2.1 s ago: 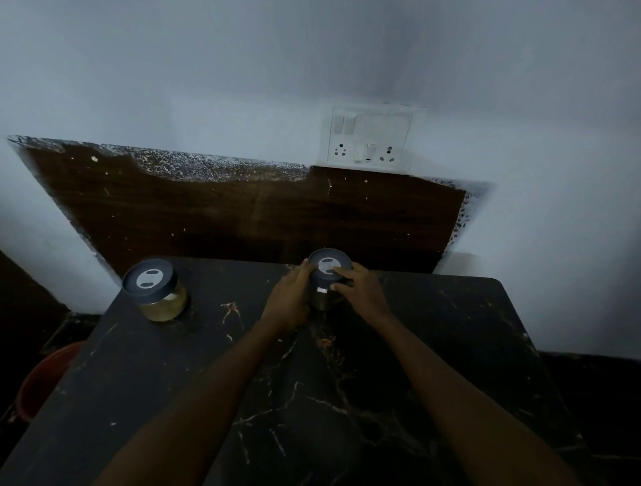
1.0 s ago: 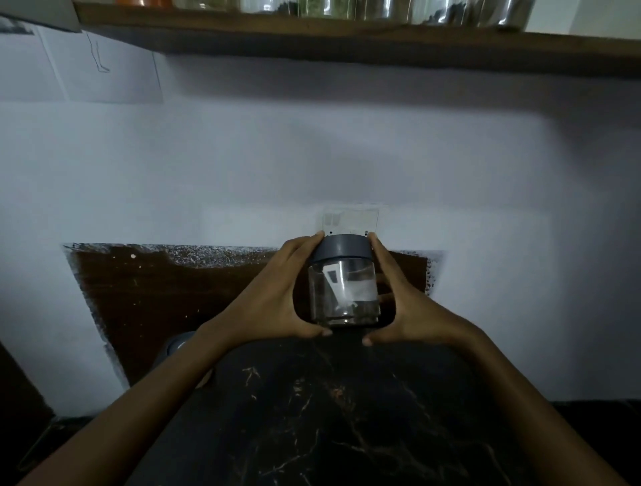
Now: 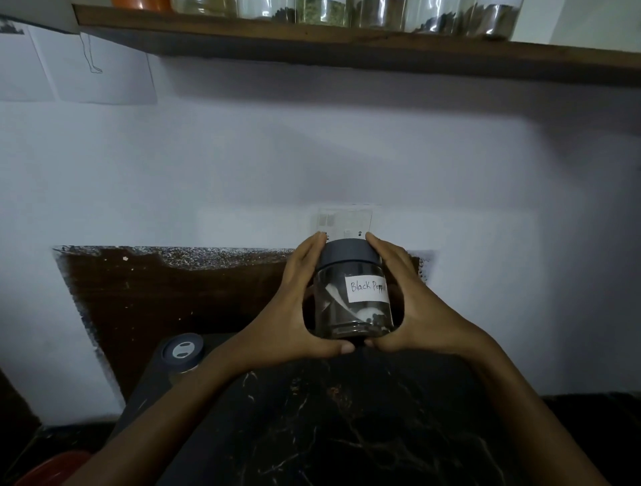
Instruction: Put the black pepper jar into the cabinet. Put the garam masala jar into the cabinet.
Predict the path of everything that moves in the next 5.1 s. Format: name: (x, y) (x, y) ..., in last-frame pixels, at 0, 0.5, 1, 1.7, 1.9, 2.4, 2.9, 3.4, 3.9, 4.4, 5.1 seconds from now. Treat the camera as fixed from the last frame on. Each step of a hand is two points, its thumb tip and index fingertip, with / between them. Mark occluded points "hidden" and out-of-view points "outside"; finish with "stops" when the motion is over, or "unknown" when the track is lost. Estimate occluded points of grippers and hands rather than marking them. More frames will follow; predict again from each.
black pepper jar with grey lid: (353, 289) (352, 281) (377, 263) (499, 128) (567, 66) outside outside outside outside stops
left hand: (356, 349)/(326, 232) (353, 334)/(331, 222) (361, 323)/(355, 205) (468, 193)/(493, 48) (525, 138)/outside (583, 25)/outside (544, 33)/outside (520, 30)/outside (513, 33)/outside (507, 47)/outside (343, 176)/(353, 150)
right hand: (362, 343)/(365, 233) (363, 346)/(374, 222) (393, 330)/(400, 209) (498, 210)/(548, 54) (555, 156)/outside (621, 30)/outside (575, 45)/outside (554, 53)/outside (543, 56)/outside (534, 35)/outside (358, 178)/(364, 142)

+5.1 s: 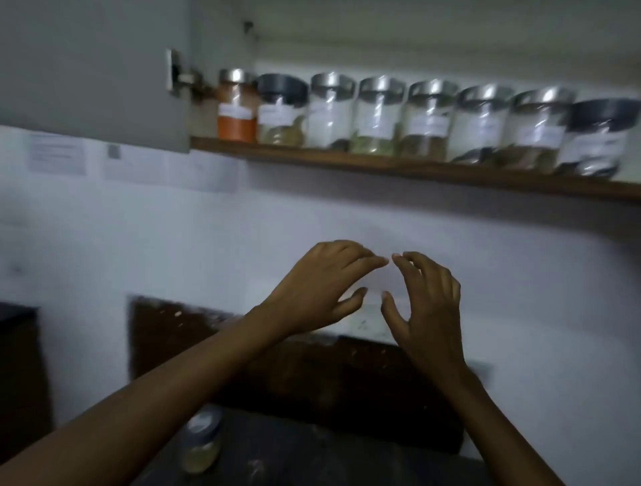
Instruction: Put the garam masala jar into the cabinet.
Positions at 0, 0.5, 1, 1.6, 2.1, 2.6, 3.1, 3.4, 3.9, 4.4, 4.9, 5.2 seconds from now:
garam masala jar with grey lid: (201, 440) (201, 440) (196, 439) (203, 423) (281, 364) (345, 352) (351, 367) (360, 371) (349, 375) (342, 386) (348, 381) (352, 385)
left hand: (366, 287)/(380, 262) (138, 428)/(153, 412) (171, 469)/(186, 414) (156, 445)/(180, 385) (260, 416)/(256, 302) (317, 422)/(310, 291) (341, 439)/(337, 298) (335, 440)/(331, 305) (331, 447)/(331, 308) (335, 468)/(337, 318) (325, 464)/(330, 312) (329, 462)/(338, 310)
right hand: (382, 290)/(392, 257) (192, 448)/(199, 409) (184, 457)/(203, 418) (212, 415)/(213, 394) (302, 343)/(295, 325) (346, 451)/(374, 315) (330, 439)/(364, 306) (346, 454)/(388, 307) (336, 455)/(379, 311) (344, 466)/(357, 327) (351, 464)/(376, 320) (355, 473)/(382, 327)

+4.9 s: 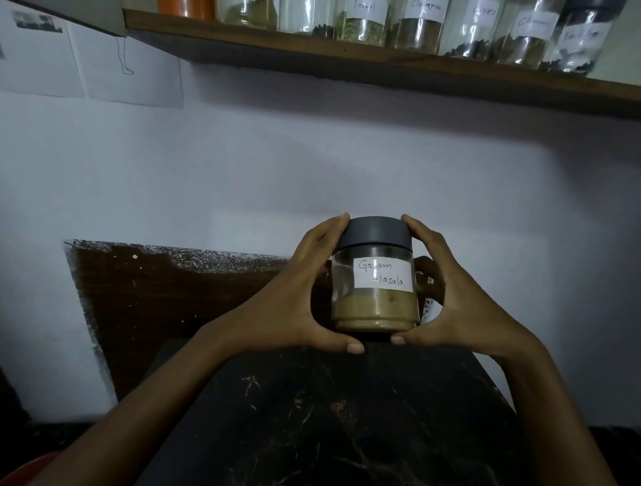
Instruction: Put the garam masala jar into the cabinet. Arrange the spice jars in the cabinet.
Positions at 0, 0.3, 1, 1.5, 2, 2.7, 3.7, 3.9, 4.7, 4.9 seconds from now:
garam masala jar with grey lid: (375, 276) (379, 278) (508, 215) outside outside (636, 41) stops
left hand: (362, 346)/(348, 215) (365, 344)/(357, 212) (492, 277)/(508, 143) outside outside (617, 51)/outside (552, 88)/(580, 35) (500, 72)/(511, 36) outside outside
right hand: (392, 340)/(400, 216) (393, 347)/(409, 220) (522, 292)/(563, 151) outside outside (632, 95)/outside (587, 92)/(634, 36) (539, 92)/(564, 48) (283, 15)/outside outside

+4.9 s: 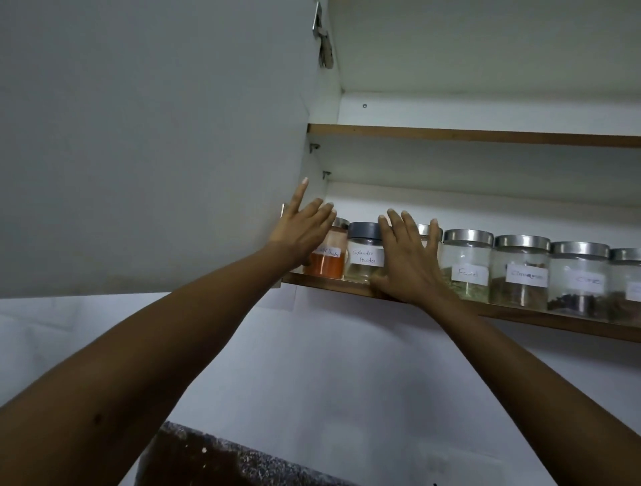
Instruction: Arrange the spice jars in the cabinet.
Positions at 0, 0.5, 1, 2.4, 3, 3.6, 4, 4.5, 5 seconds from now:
black pepper jar with steel lid: (425, 246) (425, 246) (425, 246) (425, 246) (425, 246) (425, 246) (425, 246) (417, 258) (407, 261)
fennel jar with steel lid: (466, 266) (466, 266) (466, 266) (466, 266) (466, 266) (466, 266) (466, 266) (464, 265) (448, 266)
left hand: (310, 256)/(330, 204) (315, 246)/(328, 216) (322, 259)/(335, 219) (334, 247)/(341, 226) (338, 234)/(337, 223) (390, 242)/(398, 213) (421, 280)/(422, 212) (409, 276)/(417, 225) (399, 278)/(404, 234)
right hand: (370, 271)/(384, 216) (364, 273)/(371, 222) (362, 263)/(368, 229) (356, 253)/(357, 237) (348, 226)/(347, 219) (422, 227)/(417, 219) (471, 273)/(478, 214) (465, 285)/(463, 228) (449, 281)/(449, 234)

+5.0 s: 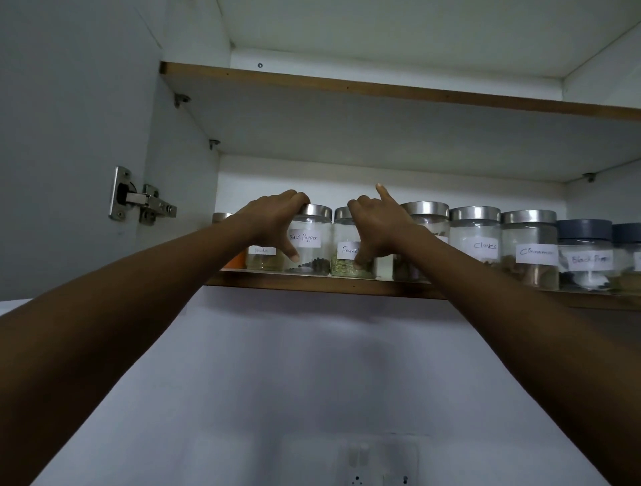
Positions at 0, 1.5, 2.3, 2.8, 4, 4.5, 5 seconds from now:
fennel jar with steel lid: (354, 243) (336, 249) stops
cinnamon jar with steel lid: (424, 240) (424, 240) (424, 240) (424, 240) (400, 246) (384, 250) (377, 251)
cloves jar with steel lid: (476, 243) (476, 243) (476, 243) (476, 243) (441, 248) (419, 253) (408, 254)
left hand: (299, 261)/(304, 209) (301, 257)/(298, 206) (319, 215)/(318, 204) (442, 244)/(438, 183) (397, 263)/(400, 212) (378, 261)/(384, 223) (372, 261)/(377, 225)
right hand: (354, 260)/(353, 207) (341, 258)/(335, 211) (379, 241)/(375, 245) (493, 242)/(487, 183) (449, 261)/(452, 221) (423, 255)/(419, 224) (418, 261)/(412, 229)

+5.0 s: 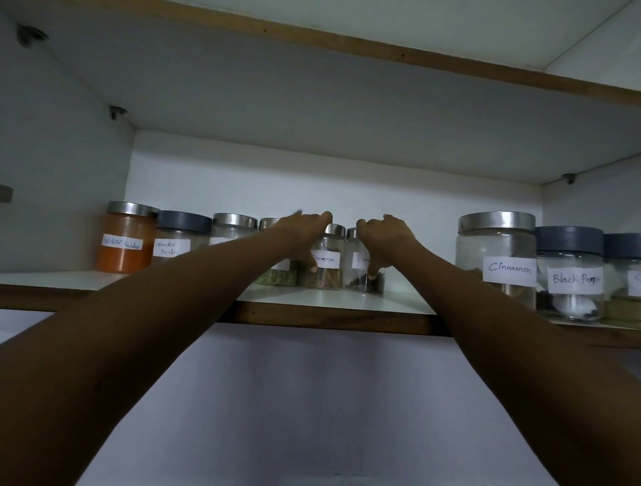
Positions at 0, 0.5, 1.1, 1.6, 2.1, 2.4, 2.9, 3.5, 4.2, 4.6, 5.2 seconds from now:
black pepper jar with grey lid: (570, 275) (570, 275) (570, 275) (570, 275) (582, 277) (558, 276) (498, 275) (457, 271) (460, 271) (508, 266) (508, 266)
cinnamon jar with steel lid: (324, 257) (323, 258) (346, 249) stops
cinnamon jar with steel lid: (497, 262) (497, 262) (497, 262) (497, 262) (511, 268) (497, 269) (456, 269) (421, 267) (425, 268) (459, 269) (459, 269)
left hand: (316, 269)/(325, 226) (321, 268)/(329, 207) (359, 211)/(355, 201) (545, 263)/(536, 179) (516, 295)/(517, 214) (493, 291)/(498, 216) (436, 286)/(455, 227) (402, 278)/(420, 234) (421, 275)/(429, 214) (465, 245)/(471, 212) (625, 270)/(612, 207)
right hand: (372, 270)/(367, 232) (371, 280)/(367, 220) (424, 253)/(415, 251) (570, 270)/(576, 206) (588, 303)/(570, 228) (555, 293)/(551, 242) (492, 284)/(488, 238) (457, 283)/(450, 241) (449, 289)/(448, 226) (509, 235)/(501, 204) outside

